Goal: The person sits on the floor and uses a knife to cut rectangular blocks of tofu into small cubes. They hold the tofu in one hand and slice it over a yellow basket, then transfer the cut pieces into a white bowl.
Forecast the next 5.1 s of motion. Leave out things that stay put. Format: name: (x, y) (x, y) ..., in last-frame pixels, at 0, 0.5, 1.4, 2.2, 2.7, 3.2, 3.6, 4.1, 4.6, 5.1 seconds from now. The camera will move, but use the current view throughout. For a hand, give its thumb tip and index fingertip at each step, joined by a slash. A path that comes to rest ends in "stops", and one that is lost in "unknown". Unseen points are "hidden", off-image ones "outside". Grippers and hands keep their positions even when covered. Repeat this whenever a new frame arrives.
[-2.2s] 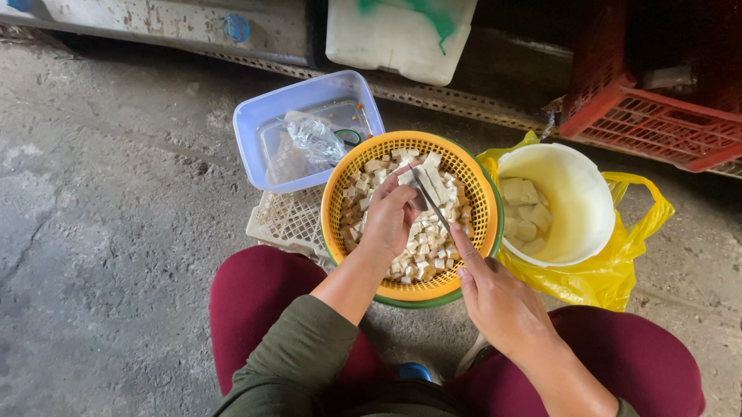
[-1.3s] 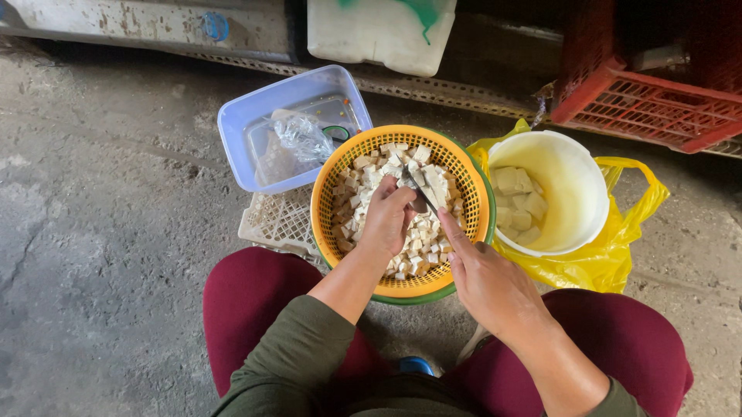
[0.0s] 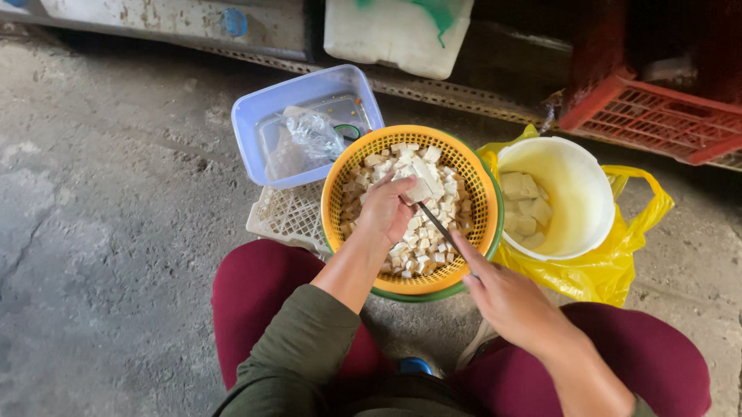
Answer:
black-handled kitchen knife: (448, 237) (490, 238) (477, 234) (478, 236) (474, 239) (477, 243) (469, 242) (466, 241) (466, 232) (468, 239)
white tofu block: (419, 185) (423, 212) (433, 226) (432, 223) (436, 226) (423, 232) (423, 233) (423, 233) (421, 222) (420, 226)
left hand: (410, 177)/(409, 165) (437, 221)/(439, 198) (444, 230)/(449, 209) (433, 239)/(442, 209) (434, 235)/(443, 210) (406, 171)/(437, 212) (409, 173)/(439, 217) (408, 170)/(439, 217) (399, 169)/(433, 202) (412, 172)/(435, 202)
right hand: (467, 282)/(458, 231) (538, 280)/(508, 238) (521, 267)/(494, 230) (520, 271)/(490, 235) (511, 266)/(485, 236) (519, 272)/(488, 238) (513, 270)/(480, 238) (503, 266)/(475, 237) (501, 256)/(477, 227) (508, 266)/(479, 235)

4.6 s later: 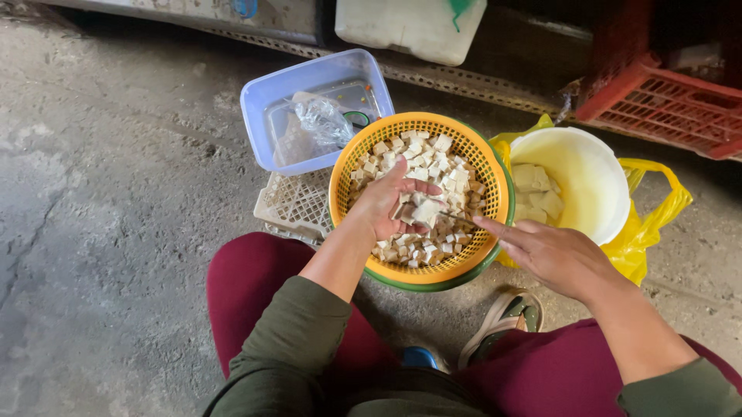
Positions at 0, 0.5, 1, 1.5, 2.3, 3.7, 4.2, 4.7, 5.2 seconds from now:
black-handled kitchen knife: (468, 222) (470, 229) (468, 229) (467, 230) (467, 206) (583, 219) (657, 213) (653, 221) (599, 229)
white tofu block: (422, 212) (421, 215) (422, 215) (423, 212) (417, 194) hidden hidden hidden hidden
left hand: (400, 157)/(435, 190) (413, 159)/(437, 191) (420, 160)/(442, 196) (408, 149)/(446, 195) (397, 160)/(426, 163) (446, 247)/(451, 224) (447, 204)/(440, 195) (470, 205)/(479, 196) (463, 194)/(473, 185)
right hand: (504, 248)/(480, 217) (511, 258)/(481, 226) (511, 260)/(480, 226) (508, 256)/(479, 225) (504, 237)/(477, 205) (604, 259)/(595, 212) (671, 260)/(678, 215) (670, 262)/(672, 226) (622, 259)/(607, 222)

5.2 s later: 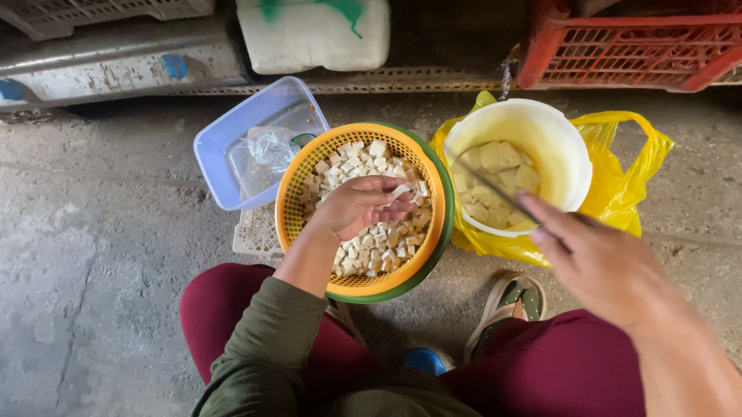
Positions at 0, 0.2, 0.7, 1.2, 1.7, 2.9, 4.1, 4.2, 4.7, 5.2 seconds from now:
black-handled kitchen knife: (517, 206) (454, 215) (438, 220) (625, 162) (635, 169) (623, 173) (588, 155) (559, 159) (400, 234) (362, 239)
white tofu block: hidden hidden hidden hidden hidden hidden (497, 159) (470, 160) (362, 209) (347, 206)
left hand: (390, 196)/(404, 184) (389, 195)/(400, 182) (377, 199)/(387, 181) (433, 167)/(429, 156) (487, 187)/(486, 182) (500, 190)/(505, 178) (494, 166)/(499, 151) (459, 157)/(471, 148) (336, 193)/(365, 189) (320, 188)/(341, 189)
right hand: (540, 234)/(528, 196) (487, 253)/(464, 207) (473, 256)/(444, 210) (623, 208)/(640, 152) (632, 210)/(654, 157) (626, 210)/(637, 162) (590, 190)/(600, 147) (565, 194)/(572, 149) (424, 271)/(412, 225) (386, 289)/(377, 242)

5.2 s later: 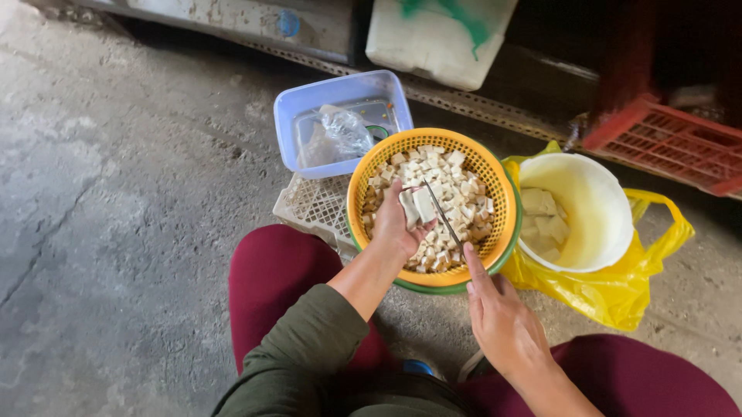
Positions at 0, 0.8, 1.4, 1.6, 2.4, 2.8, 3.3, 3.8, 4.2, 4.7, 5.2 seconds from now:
black-handled kitchen knife: (456, 239) (444, 236) (444, 241) (452, 246) (441, 243) (443, 247) (508, 222) (499, 202) (499, 201) (473, 207) (458, 222)
white tofu block: (417, 206) (417, 201) (413, 194) (398, 187) (424, 198) (416, 188) (461, 222) (470, 232) (468, 233) (430, 200) (429, 193)
left hand: (397, 182)/(416, 188) (395, 175)/(414, 182) (384, 173)/(409, 175) (369, 173)/(393, 169) (392, 173)/(419, 179) (384, 173)/(412, 173) (452, 205)/(468, 201) (458, 224)/(477, 212) (456, 226)/(469, 219) (431, 195)/(429, 185) (428, 186)/(433, 176)
right hand: (469, 290)/(471, 245) (457, 282)/(456, 239) (464, 291)/(457, 243) (475, 297)/(469, 247) (457, 283)/(454, 240) (471, 293)/(462, 246) (498, 251)/(511, 244) (478, 230)/(481, 220) (476, 229)/(484, 222) (480, 249)/(489, 209) (473, 271)/(472, 229)

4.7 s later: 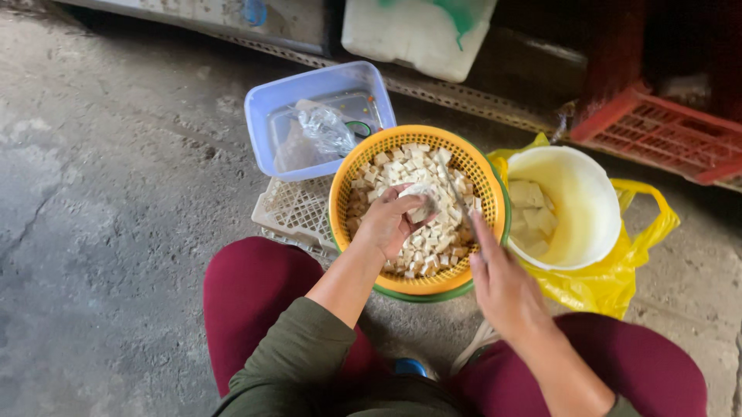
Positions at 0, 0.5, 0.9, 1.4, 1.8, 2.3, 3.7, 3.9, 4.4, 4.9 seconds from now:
black-handled kitchen knife: (465, 212) (449, 227) (448, 231) (448, 243) (446, 237) (442, 237) (489, 265) (487, 265) (480, 257) (492, 245)
white tofu block: (419, 202) (418, 195) (423, 200) (408, 196) (422, 197) (425, 202) (434, 243) (435, 246) (438, 246) (423, 237)
left hand: (420, 197)/(417, 185) (417, 189)/(421, 177) (422, 194)/(422, 180) (407, 184)/(409, 176) (404, 195)/(415, 175) (408, 195)/(418, 179) (445, 201)/(453, 232) (445, 204)/(455, 233) (427, 184)/(475, 232) (415, 183)/(447, 215)
right hand: (473, 257)/(481, 214) (466, 278)/(464, 234) (464, 279)/(459, 233) (473, 291)/(464, 246) (467, 287)/(461, 238) (459, 281)/(452, 236) (523, 300)/(507, 272) (522, 299)/(505, 268) (514, 291)/(495, 258) (520, 280)/(508, 244)

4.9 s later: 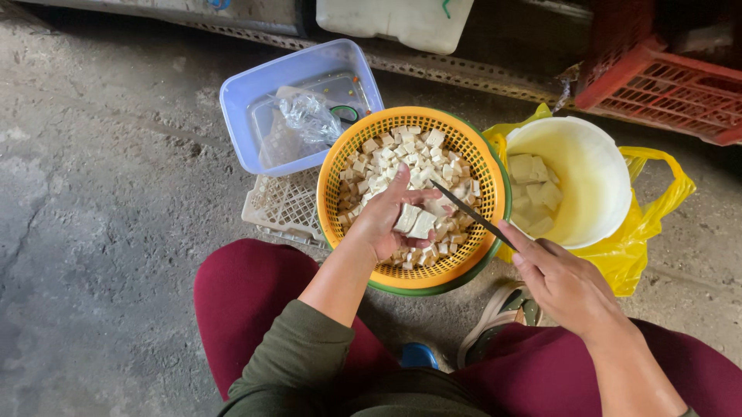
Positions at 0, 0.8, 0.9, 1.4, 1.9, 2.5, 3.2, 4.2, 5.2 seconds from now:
black-handled kitchen knife: (487, 225) (468, 242) (468, 243) (461, 236) (487, 226) (465, 243) (460, 243) (504, 227) (645, 213)
left hand: (401, 165)/(438, 195) (411, 165)/(456, 201) (407, 161)/(458, 202) (391, 156)/(460, 197) (396, 161)/(424, 175) (409, 164)/(449, 191) (402, 159)/(456, 202) (384, 156)/(406, 154) (461, 191)/(458, 175)
right hand: (518, 259)/(503, 222) (505, 274)/(483, 239) (505, 272)/(481, 238) (499, 273)/(475, 238) (511, 255)/(496, 217) (501, 272)/(480, 241) (496, 273)/(474, 243) (529, 263)/(514, 222) (666, 253)/(662, 208)

